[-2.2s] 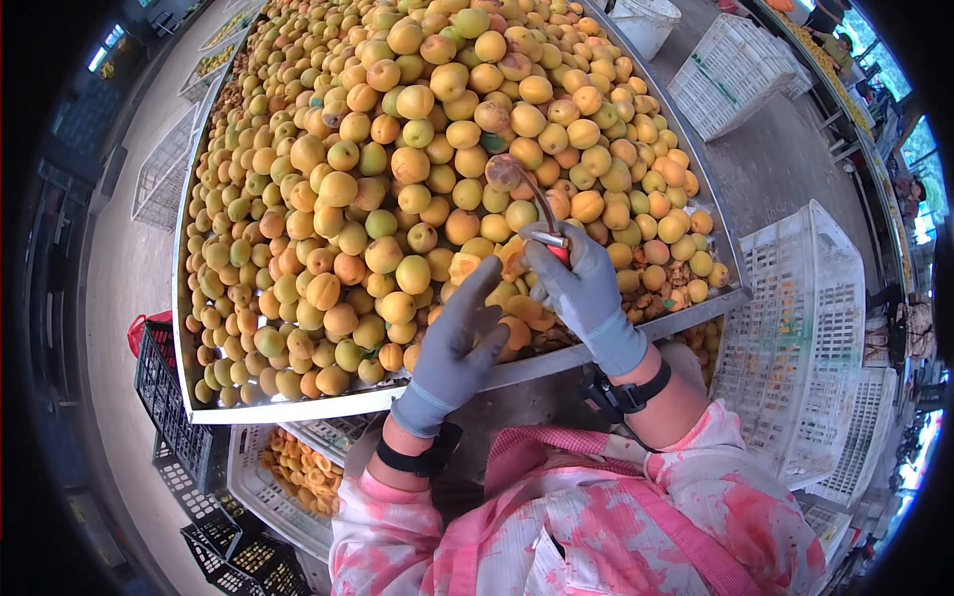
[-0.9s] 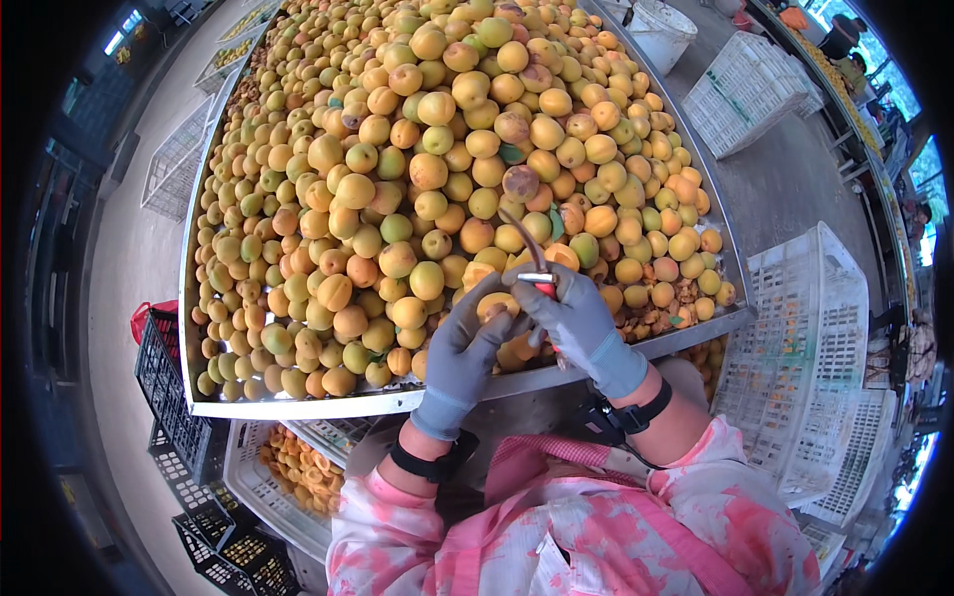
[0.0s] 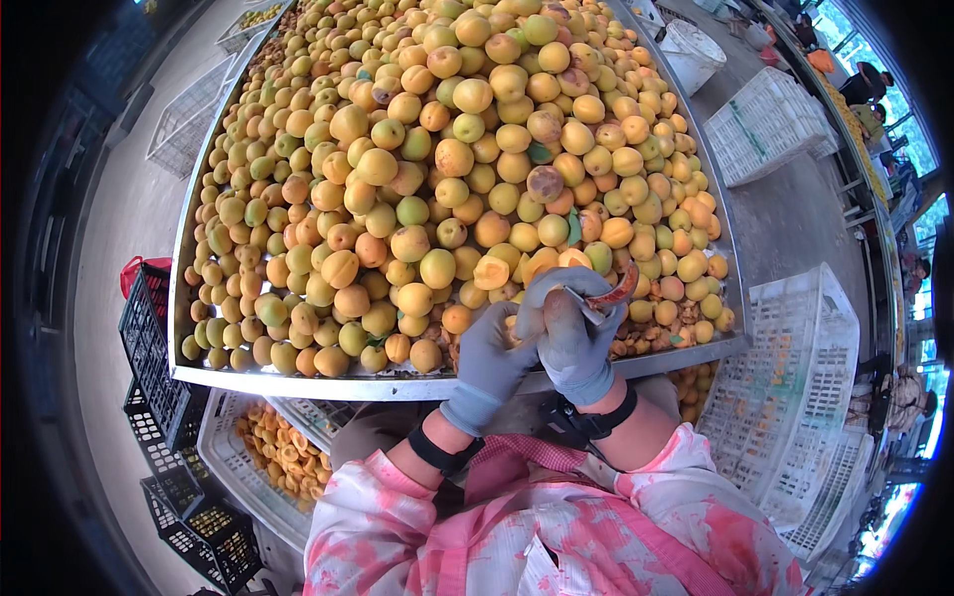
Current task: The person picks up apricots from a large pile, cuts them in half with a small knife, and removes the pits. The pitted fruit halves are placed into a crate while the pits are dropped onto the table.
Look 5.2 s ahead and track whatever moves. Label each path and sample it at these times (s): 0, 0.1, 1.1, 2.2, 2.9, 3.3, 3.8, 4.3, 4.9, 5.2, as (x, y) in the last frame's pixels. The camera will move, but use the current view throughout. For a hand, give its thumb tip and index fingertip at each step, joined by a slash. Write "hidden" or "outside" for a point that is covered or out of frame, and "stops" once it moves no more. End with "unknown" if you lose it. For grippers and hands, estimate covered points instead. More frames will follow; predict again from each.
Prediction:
small curved knife with red handle: (604, 301) (596, 274) (485, 299) (578, 301) (556, 274) (538, 290) (582, 271) (534, 285) (527, 292) (544, 279)
orange apricot half: (511, 328) (513, 329) hidden (518, 360) (512, 312) (501, 319) hidden hidden hidden hidden
left hand: (546, 330)/(530, 316) (544, 333)/(531, 318) (543, 364)/(542, 327) (534, 363)/(540, 322) (534, 338)/(511, 267) (523, 337)/(509, 285) (499, 312)/(501, 289) (499, 321)/(496, 289) (496, 320)/(494, 286) (495, 310)/(492, 281)
right hand: (549, 283)/(542, 281) (539, 274)/(537, 273) (462, 317)/(474, 312) (522, 323)/(526, 329) (541, 270)/(535, 267) (515, 301)/(508, 291) (564, 286)/(577, 282) (524, 319)/(526, 295) (517, 325)/(529, 287) (523, 316)/(535, 281)

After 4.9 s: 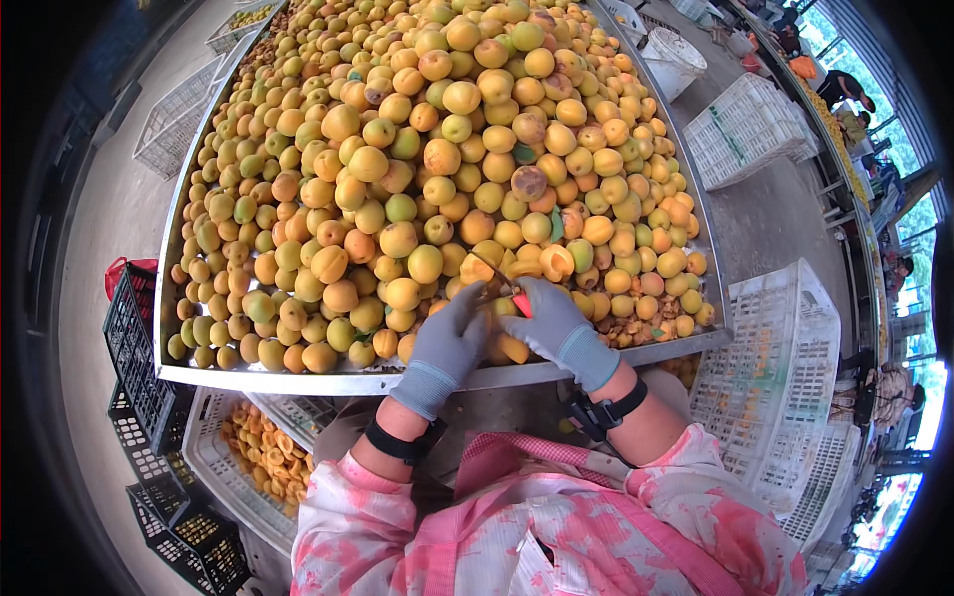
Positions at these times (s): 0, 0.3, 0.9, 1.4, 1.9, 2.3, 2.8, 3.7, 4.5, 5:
small curved knife with red handle: (511, 289) (529, 275) (548, 283) (521, 294) (524, 308) (522, 307) (520, 311) (518, 309) (507, 309) (508, 311)
yellow apricot: (505, 308) (505, 300) (505, 290) (487, 282) (497, 293) (499, 295) (495, 294) (493, 289) (485, 287) (484, 291)
left hand: (483, 315)/(480, 283) (482, 305)/(478, 277) (504, 309)/(496, 261) (471, 284)/(500, 269) (498, 304)/(505, 277) (507, 311)/(507, 278) (509, 315)/(502, 272) (495, 303)/(497, 271) (485, 300)/(487, 268) (500, 310)/(489, 274)
right hand: (502, 321)/(514, 284) (509, 311)/(520, 278) (521, 317)/(516, 274) (524, 315)/(521, 264) (516, 326)/(523, 262) (512, 327)/(522, 258) (508, 330)/(520, 257) (506, 326)/(520, 257) (494, 329)/(512, 253) (497, 328)/(512, 254)

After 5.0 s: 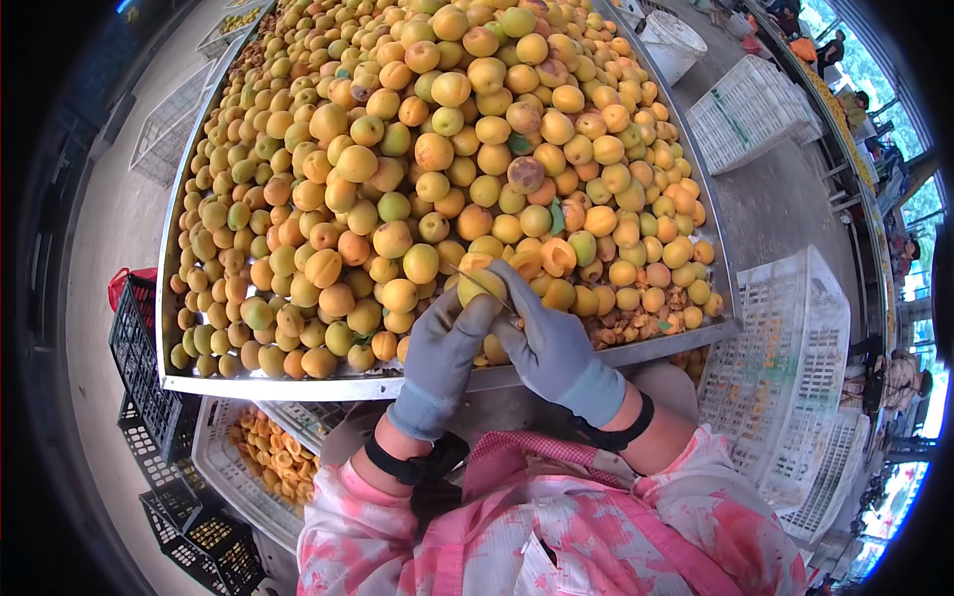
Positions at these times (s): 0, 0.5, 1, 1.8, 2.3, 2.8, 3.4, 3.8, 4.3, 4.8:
small curved knife with red handle: (507, 310) (514, 312) (518, 313) (508, 312) (497, 311) (508, 324) (533, 288) (577, 243) (502, 307) (517, 307)
yellow apricot: (481, 291) (486, 294) (485, 297) (479, 295) (472, 299) (479, 312) (485, 314) stops
yellow apricot half: hidden hidden hidden hidden hidden hidden (518, 274) (554, 255) hidden hidden
left hand: (498, 310)/(487, 271) (499, 312)/(486, 271) (500, 315)/(482, 268) (497, 312)/(476, 267) (503, 305)/(479, 271) (502, 319)/(487, 278) (498, 322)/(489, 269) (491, 307)/(499, 278) (504, 327)/(496, 278) (505, 328)/(499, 295)
right hand: (496, 328)/(509, 251) (501, 331)/(508, 256) (506, 330)/(507, 261) (496, 330)/(502, 256) (491, 338)/(495, 261) (501, 352)/(505, 280) (526, 299)/(520, 286) (549, 261)/(556, 267) (493, 317)/(489, 287) (499, 308)/(503, 288)

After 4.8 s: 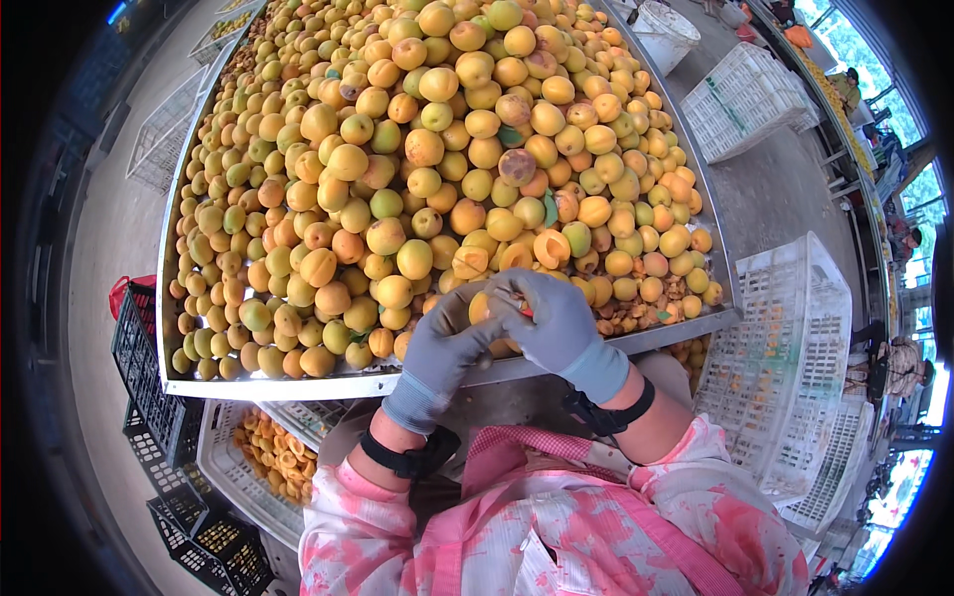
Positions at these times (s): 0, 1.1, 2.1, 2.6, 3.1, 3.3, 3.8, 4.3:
small curved knife with red handle: (511, 301) (569, 285) (590, 225) (556, 243) (569, 253) (591, 222) (562, 228) (579, 204)
yellow apricot: (484, 310) (509, 325) (497, 312) (502, 325) (507, 338) (508, 318) (481, 333) (490, 317)
left hand: (500, 322)/(494, 289) (530, 332)/(510, 305) (520, 323)/(519, 304) (488, 302)/(496, 295) (505, 343)/(518, 300) (504, 304)/(528, 302) (475, 314)/(487, 299) (486, 287)/(507, 295)
right hand: (494, 303)/(497, 282) (505, 286)/(506, 277) (540, 221)/(529, 264) (508, 244)/(511, 279) (517, 264)/(513, 283) (543, 222)/(541, 267) (521, 227)/(520, 263) (555, 198)/(546, 243)

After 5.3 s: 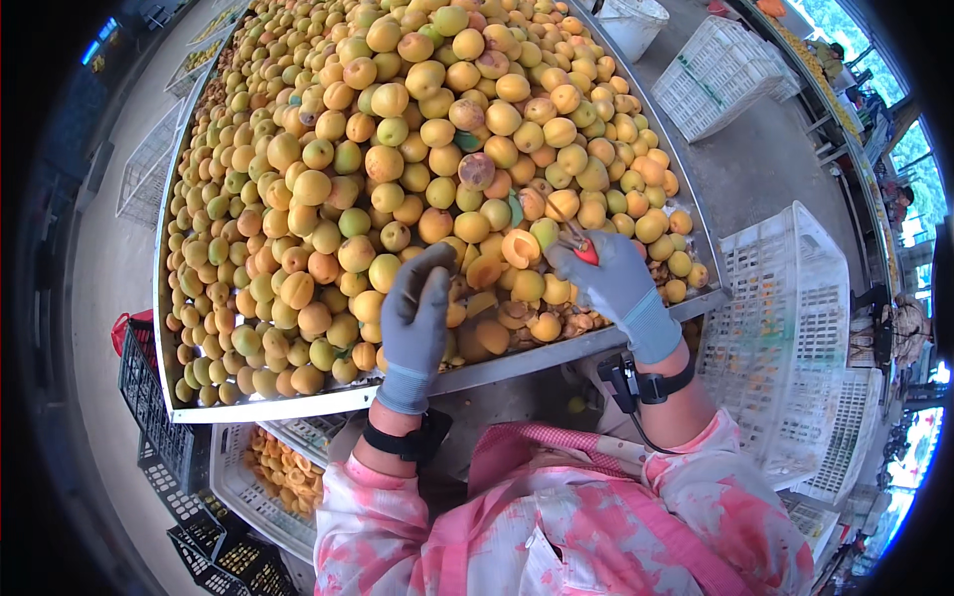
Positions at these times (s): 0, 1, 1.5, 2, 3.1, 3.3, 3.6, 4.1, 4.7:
small curved knife with red handle: (577, 240) (469, 336) (501, 308) (443, 329) (419, 341) (452, 292) (520, 239) (499, 275) (482, 300)
yellow-green apricot with orange blush: (492, 337) (492, 337) (492, 337) (492, 337) (492, 337) (429, 320) (465, 272) (444, 280) (451, 289)
left hand: (441, 273)/(445, 249) (308, 297)/(316, 280) (347, 283)/(354, 264) (325, 289)/(332, 272) (313, 292)/(321, 276) (335, 289)/(343, 269) (458, 293)/(446, 245) (408, 283)/(456, 251) (417, 296)/(457, 260)
right hand: (548, 252)/(565, 263) (474, 351)/(479, 324) (498, 329)/(511, 307) (445, 352)/(451, 324) (430, 356)/(433, 321) (436, 318)/(443, 295) (485, 266)/(489, 254) (501, 289)/(482, 261) (476, 320)/(480, 250)

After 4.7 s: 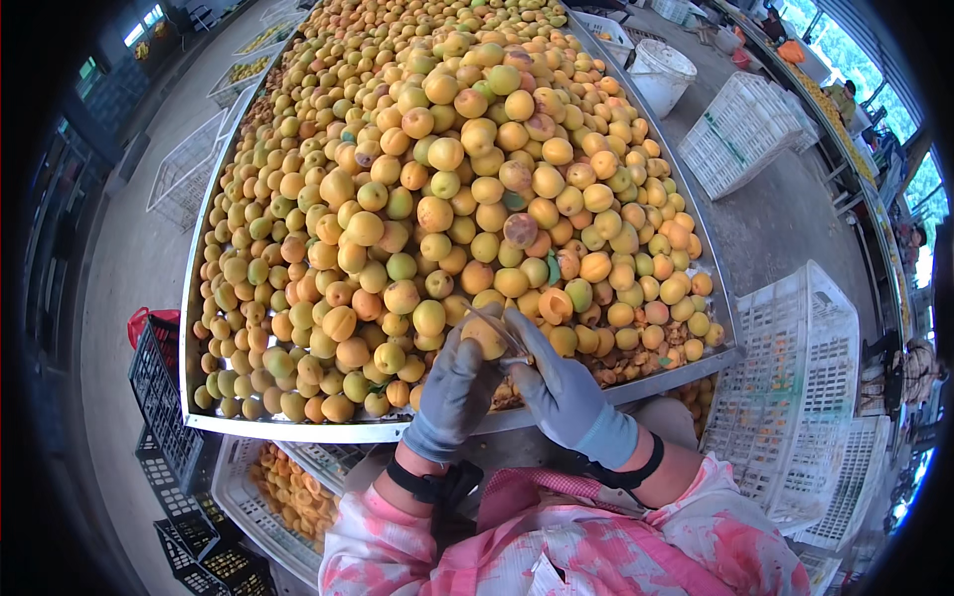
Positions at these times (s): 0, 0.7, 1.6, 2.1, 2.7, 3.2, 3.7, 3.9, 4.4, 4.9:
small curved knife with red handle: (519, 352) (518, 361) (516, 365) (513, 369) (507, 361) (497, 362) (485, 362) (482, 365) (509, 392) (511, 368)
yellow-green apricot with orange blush: (484, 337) (484, 354) (466, 364) (473, 358) (472, 349) (456, 357) (446, 363) (444, 363) (466, 386) (461, 360)
left hand: (461, 343)/(496, 312) (491, 366)/(496, 319) (487, 374)/(490, 322) (502, 377)/(485, 320) (489, 362)/(470, 319) (490, 367)/(464, 317) (491, 368)/(460, 322) (488, 365)/(461, 324) (507, 394)/(488, 347) (495, 378)/(472, 325)
right hand: (513, 369)/(521, 306) (514, 381)/(515, 318) (510, 387)/(508, 329) (513, 387)/(512, 335) (496, 381)/(500, 316) (491, 384)/(490, 317) (486, 390)/(479, 327) (478, 395)/(475, 331) (516, 414)/(497, 360) (501, 389)/(495, 327)

